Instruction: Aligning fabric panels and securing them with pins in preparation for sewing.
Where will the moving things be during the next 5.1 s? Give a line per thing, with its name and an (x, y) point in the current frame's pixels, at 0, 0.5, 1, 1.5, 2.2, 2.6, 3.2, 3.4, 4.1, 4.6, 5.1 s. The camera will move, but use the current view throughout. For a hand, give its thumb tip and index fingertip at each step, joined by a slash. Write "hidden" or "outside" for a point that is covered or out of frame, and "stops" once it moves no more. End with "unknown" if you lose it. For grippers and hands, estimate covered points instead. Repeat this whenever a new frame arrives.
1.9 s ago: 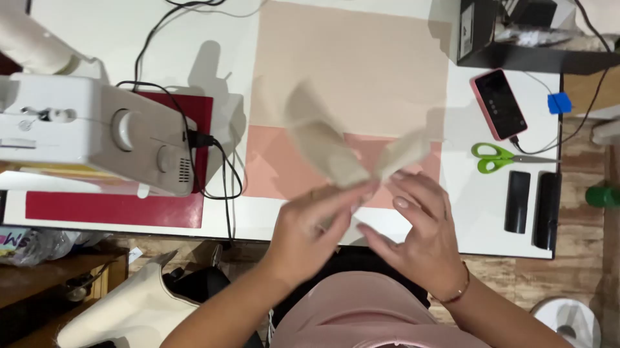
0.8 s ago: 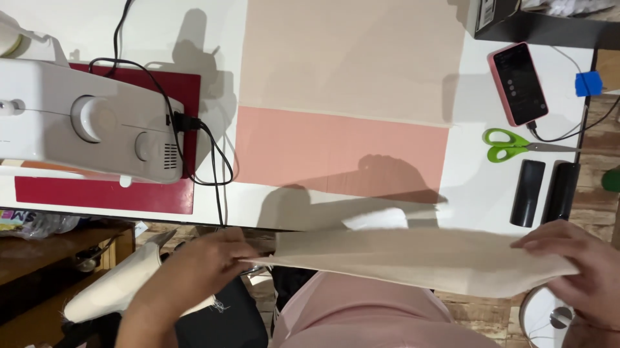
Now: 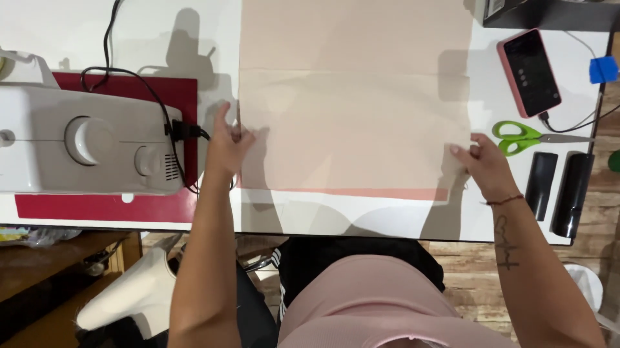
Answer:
cream fabric panel: (351, 130) (349, 135) (351, 135) (344, 136) (347, 136) (349, 137) (347, 135) (346, 134) (349, 150) stops
left hand: (251, 134)/(227, 104) (244, 149)/(229, 114) (243, 151)/(226, 116) (246, 153)/(239, 121) (241, 154)/(243, 127) (242, 155)/(244, 129) (249, 154)/(237, 122) (248, 153)/(241, 124) (281, 147)/(265, 118) (344, 119)/(343, 88) (287, 106)/(269, 78)
right hand: (454, 147)/(464, 143) (442, 163)/(451, 158) (441, 167)/(456, 157) (447, 182)/(469, 161) (447, 183)/(463, 171) (449, 181)/(463, 172) (446, 183)/(463, 172) (446, 181)/(463, 171) (458, 173)/(461, 168) (371, 120)/(375, 90) (423, 114)/(448, 82)

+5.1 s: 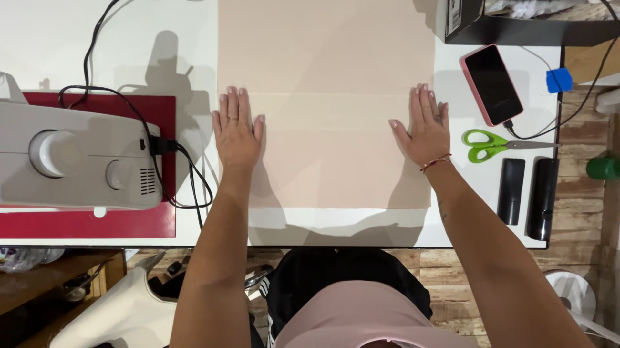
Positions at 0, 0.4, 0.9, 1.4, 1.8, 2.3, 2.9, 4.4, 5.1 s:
long black remote control: (542, 198) (542, 198) (542, 198) (547, 187) (572, 207) (575, 209) outside (581, 208) (583, 209)
left hand: (262, 117)/(243, 91) (267, 129)/(248, 102) (336, 173)/(324, 138) (356, 178)/(343, 147) (356, 182)/(342, 151) (356, 189)/(343, 158) stops
right hand: (391, 121)/(413, 91) (403, 140)/(429, 110) (525, 195)/(545, 179) (528, 197)/(563, 181) (581, 194)/(575, 189) (566, 210)/(576, 191) outside (575, 195)/(576, 173) (582, 193)/(578, 180)

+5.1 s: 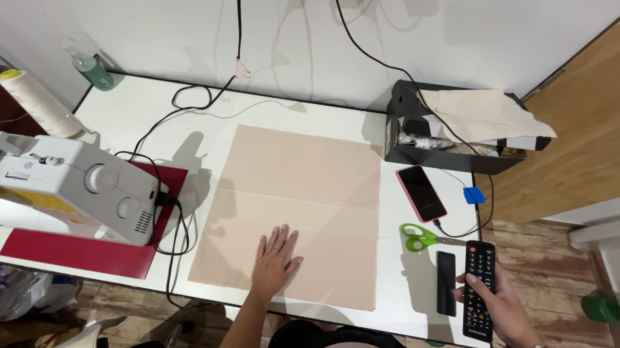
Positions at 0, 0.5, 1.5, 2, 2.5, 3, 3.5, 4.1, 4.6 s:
long black remote control: (479, 291) (473, 300) (460, 291) (449, 280) stops
left hand: (300, 258)/(296, 232) (301, 260)/(297, 234) (285, 328)/(288, 323) unknown
right hand: (471, 274)/(473, 266) (467, 281)/(475, 279) (453, 291)/(477, 269) (422, 301)/(421, 297) outside (334, 237)/(336, 213) (361, 221)/(367, 213) (363, 214)/(363, 212) (364, 214)/(365, 214)

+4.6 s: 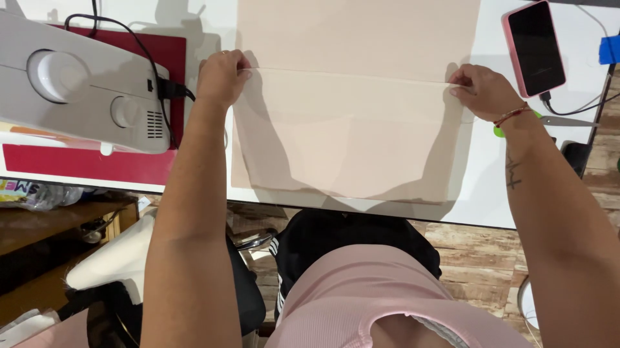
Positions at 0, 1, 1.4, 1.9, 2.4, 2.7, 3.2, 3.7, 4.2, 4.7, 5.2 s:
left hand: (248, 70)/(245, 71) (245, 70)/(239, 59) (239, 66)/(236, 55) (290, 103)/(268, 73) (280, 106)/(257, 79) (135, 209)/(122, 186) outside outside (105, 211)/(100, 212) (336, 138)/(335, 136) (323, 105)/(329, 84)
right hand: (455, 89)/(453, 88) (450, 92)/(451, 82) (448, 92)/(450, 82) (392, 129)/(404, 92) (379, 131)/(390, 93) (193, 141)/(181, 136) outside outside (246, 93)/(248, 92) (352, 75)/(353, 75) (353, 79)/(353, 78)

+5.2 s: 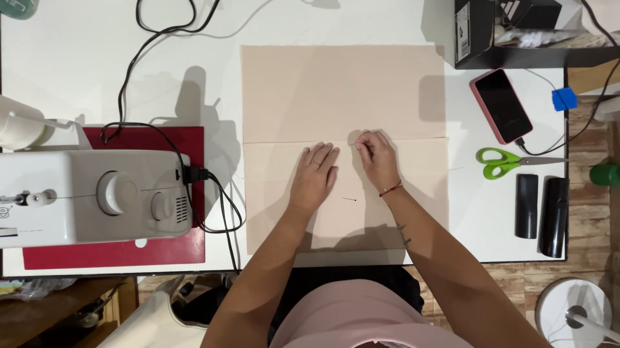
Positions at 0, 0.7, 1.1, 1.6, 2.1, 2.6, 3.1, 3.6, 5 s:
dark-headed sewing pin: hidden hidden (353, 138) (349, 147) stops
dark-headed sewing pin: (351, 199) (351, 199) (351, 199) (360, 199) (370, 198) (363, 191) (356, 183) (349, 176) (345, 173)
left hand: (335, 168)/(338, 149) (335, 171)/(337, 150) (339, 172)/(341, 152) (337, 172)/(338, 153) (343, 181)/(349, 159) (338, 202)/(343, 179) (337, 203)/(342, 181) stops
right hand: (359, 143)/(359, 142) (352, 144)/(353, 146) (354, 147)/(354, 146) (351, 150)/(349, 147) (376, 189)/(372, 182) (366, 180)/(365, 178) (362, 173)/(357, 174) (358, 174)/(354, 176) (379, 180)/(373, 165)

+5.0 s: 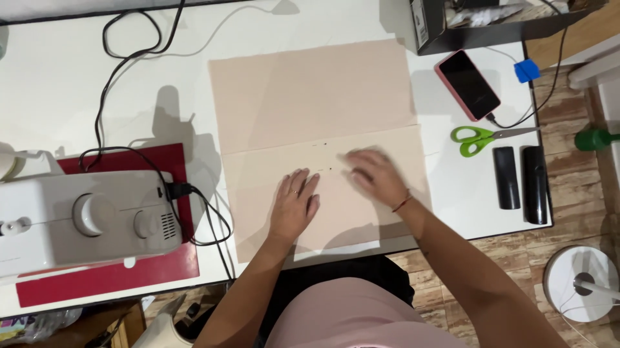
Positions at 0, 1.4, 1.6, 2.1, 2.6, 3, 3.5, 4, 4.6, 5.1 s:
smartphone in pink case: (467, 85) outside outside outside hidden hidden hidden hidden hidden hidden
left hand: (316, 197)/(318, 175) (314, 190)/(319, 173) (315, 189)/(319, 173) (311, 203)/(303, 179) (284, 223)/(275, 200) (108, 324)/(92, 314) outside outside outside outside
right hand: (357, 169)/(349, 155) outside outside outside (394, 76)/(388, 48) (49, 275)/(32, 275) outside outside outside outside

